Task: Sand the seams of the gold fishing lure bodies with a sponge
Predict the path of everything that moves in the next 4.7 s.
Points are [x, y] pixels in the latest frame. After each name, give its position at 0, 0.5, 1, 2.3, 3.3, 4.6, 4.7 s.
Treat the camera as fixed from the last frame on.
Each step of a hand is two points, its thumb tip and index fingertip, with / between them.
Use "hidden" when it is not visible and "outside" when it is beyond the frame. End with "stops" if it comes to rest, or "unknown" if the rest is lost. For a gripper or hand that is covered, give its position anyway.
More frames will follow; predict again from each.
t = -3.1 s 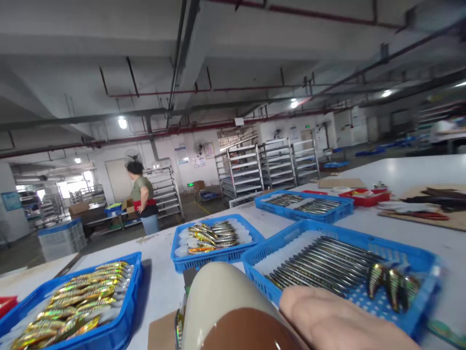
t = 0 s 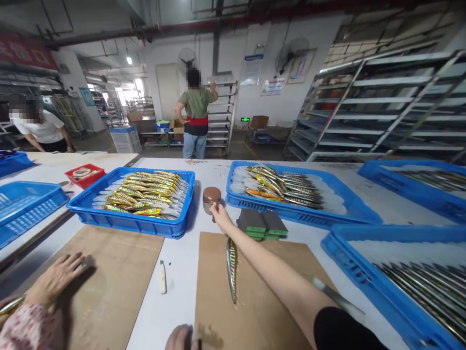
gold fishing lure with clear lip: [232, 264] [229, 254] [226, 248] [225, 300] [224, 303] stops
gray and green sanding sponge: [327, 290] [334, 301] [320, 288] [274, 314] [260, 310] [262, 307] [274, 319]
left hand: [95, 276]/[102, 277] [220, 260]/[212, 249] [222, 252]/[222, 246] [241, 324]/[231, 301] [243, 326]/[232, 303] stops

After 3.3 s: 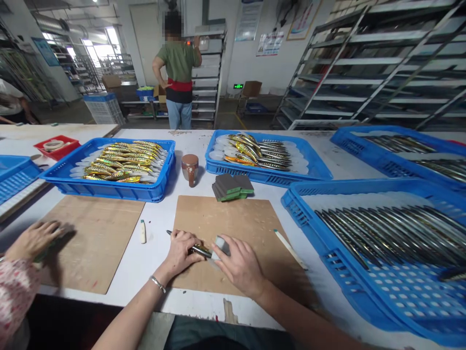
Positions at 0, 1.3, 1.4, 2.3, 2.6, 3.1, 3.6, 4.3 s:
gold fishing lure with clear lip: [195, 248] [196, 249] [196, 249] [197, 244] [214, 244] stops
gray and green sanding sponge: [221, 248] [223, 247] [231, 253] [248, 240] [244, 227] [241, 227] [233, 229] [234, 228]
left hand: [208, 261]/[202, 248] [209, 259]/[204, 248] [209, 261]/[205, 248] [201, 247]/[199, 243] [213, 250]/[211, 245] stops
right hand: [223, 261]/[218, 249] [219, 255]/[215, 243] [223, 258]/[218, 247] [245, 241]/[246, 229] [240, 226]/[240, 218] [233, 232]/[232, 224] [230, 232]/[229, 224] [230, 234]/[228, 226]

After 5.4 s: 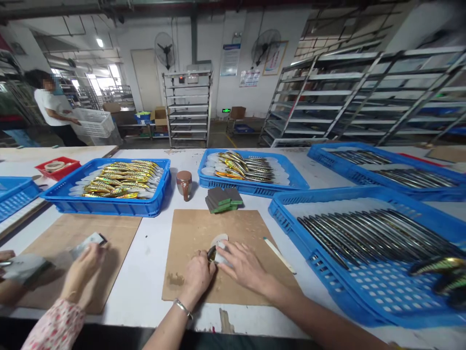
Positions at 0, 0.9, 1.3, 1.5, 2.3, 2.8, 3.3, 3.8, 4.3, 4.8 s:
gold fishing lure with clear lip: [209, 256] [193, 261] [196, 268] [194, 266] [195, 266] [199, 266] [199, 279] stops
gray and green sanding sponge: [224, 256] [246, 250] [227, 278] [210, 280] [210, 281] [254, 275] [233, 285] [234, 283] [226, 281] [267, 287]
left hand: [210, 261]/[207, 259] [206, 276]/[198, 257] [207, 283]/[201, 262] [207, 282]/[200, 263] [209, 281]/[201, 263] [207, 279]/[204, 266] [206, 286]/[208, 275] [207, 288]/[210, 276] [207, 288]/[211, 278] [208, 285]/[209, 274]
right hand: [222, 256]/[216, 244] [241, 252]/[236, 243] [221, 295]/[217, 274] [212, 301]/[209, 277] [211, 300]/[208, 281] [248, 286]/[244, 269] [228, 302]/[223, 282] [228, 296]/[222, 284] [228, 294]/[220, 283] [262, 296]/[255, 284]

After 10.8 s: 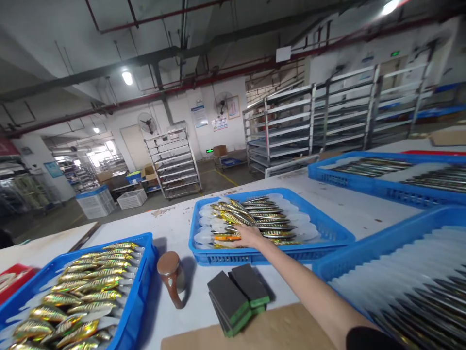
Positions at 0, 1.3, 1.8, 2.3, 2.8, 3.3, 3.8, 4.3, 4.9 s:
bunch of gold fishing lures: [229, 234] hidden [215, 231] outside outside outside stops

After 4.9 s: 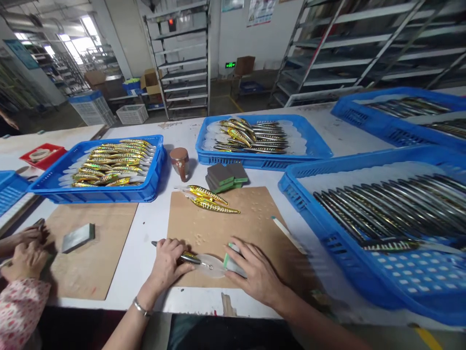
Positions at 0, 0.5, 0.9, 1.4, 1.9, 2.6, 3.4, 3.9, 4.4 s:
gray and green sanding sponge: [234, 260] [222, 258] [225, 262] [217, 257] [206, 255] [208, 255] [209, 254] [208, 252] [219, 258]
right hand: [229, 270]/[224, 249] [218, 266]/[214, 253] [220, 268]/[216, 256] [216, 266]/[212, 253] [214, 267]/[208, 254] [215, 266]/[210, 253] [214, 263]/[210, 251] [213, 263]/[209, 250] [221, 265]/[215, 252]

